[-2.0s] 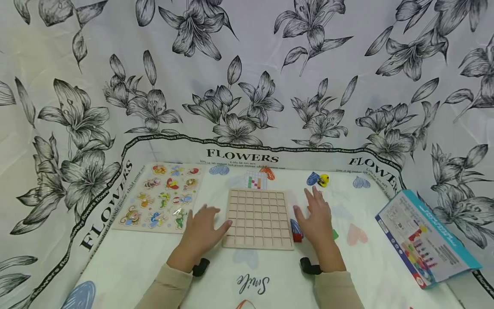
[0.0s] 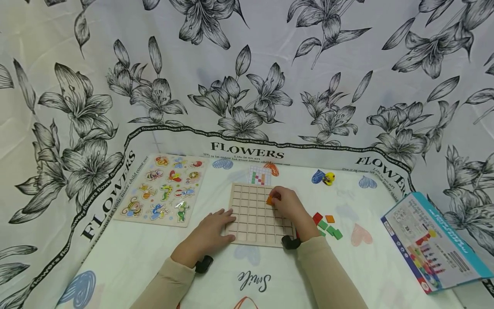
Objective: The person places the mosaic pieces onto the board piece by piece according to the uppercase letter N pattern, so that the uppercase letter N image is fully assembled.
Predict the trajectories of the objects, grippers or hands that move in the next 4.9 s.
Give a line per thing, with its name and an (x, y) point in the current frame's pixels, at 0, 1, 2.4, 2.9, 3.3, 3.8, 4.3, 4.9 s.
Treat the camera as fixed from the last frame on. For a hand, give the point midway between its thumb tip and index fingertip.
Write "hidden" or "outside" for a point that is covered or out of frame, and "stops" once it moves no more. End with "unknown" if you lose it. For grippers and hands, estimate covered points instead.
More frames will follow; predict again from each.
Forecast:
orange square tile: (330, 219) (330, 219) (330, 219) (314, 207) (274, 207) (270, 211) stops
right hand: (265, 199) (263, 205) (327, 220) (310, 207) (270, 206) (266, 209) (265, 212) (276, 203)

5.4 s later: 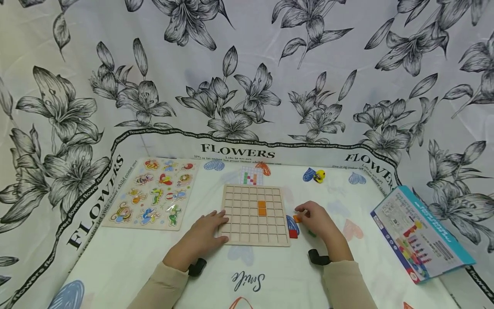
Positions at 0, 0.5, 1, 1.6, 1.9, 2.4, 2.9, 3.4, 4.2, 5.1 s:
orange square tile: (297, 218) (298, 219) (298, 215) (262, 217) stops
red square tile: (307, 219) (307, 219) (307, 219) (307, 219) (307, 219) (307, 219) (307, 219) (307, 219) (310, 221) (263, 226)
right hand: (293, 214) (293, 220) (293, 216) (258, 216) (258, 218) (258, 220) (268, 215) (303, 219) (302, 224) (259, 225)

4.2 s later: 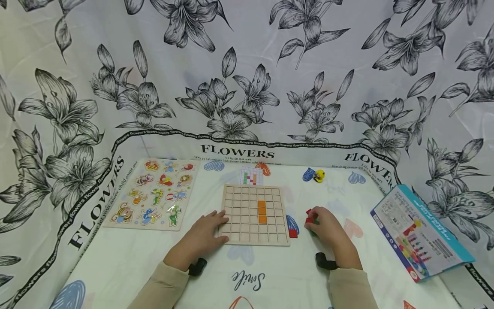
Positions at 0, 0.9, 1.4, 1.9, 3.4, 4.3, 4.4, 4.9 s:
red square tile: (310, 220) (263, 225) stops
red square tile: (310, 212) (310, 212) (310, 212) (310, 212) (306, 209) (254, 213) (253, 215) (253, 219)
right hand: (302, 224) (259, 225) (258, 228) (272, 216) (299, 210) (248, 213) (248, 214) (247, 218)

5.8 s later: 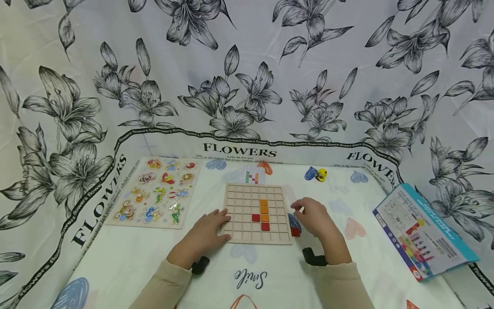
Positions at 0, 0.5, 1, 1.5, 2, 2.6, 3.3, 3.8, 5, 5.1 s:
red square tile: (296, 232) (294, 233) (296, 229) (294, 219) (247, 206) stops
right hand: (288, 212) (287, 228) (289, 235) (286, 222) (242, 206) (240, 210) (250, 198) (311, 205) (320, 228) (318, 228)

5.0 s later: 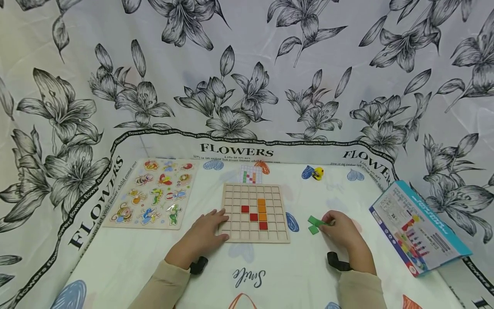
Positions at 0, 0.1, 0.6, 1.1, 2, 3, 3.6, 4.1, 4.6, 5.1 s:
green square tile: (319, 223) (319, 223) (297, 207) (238, 199) stops
green square tile: (313, 220) (313, 220) (313, 220) (313, 220) (313, 220) (311, 218) (311, 219) (293, 209) (239, 206) (235, 208)
right hand: (317, 226) (316, 226) (291, 209) (232, 199) (230, 202) (305, 216) (306, 220) (287, 209) (232, 204) (229, 207)

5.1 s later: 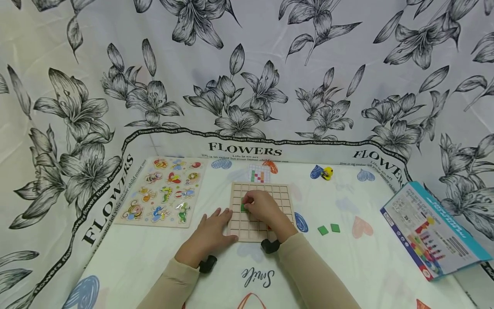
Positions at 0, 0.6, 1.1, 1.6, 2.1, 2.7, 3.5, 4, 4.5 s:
green square tile: (323, 230) (323, 230) (323, 229) (323, 229) (324, 228) (309, 218) (244, 212) stops
right hand: (238, 207) (239, 207) (283, 198) (319, 226) (318, 230) (302, 217) (238, 211) (238, 216) (256, 208)

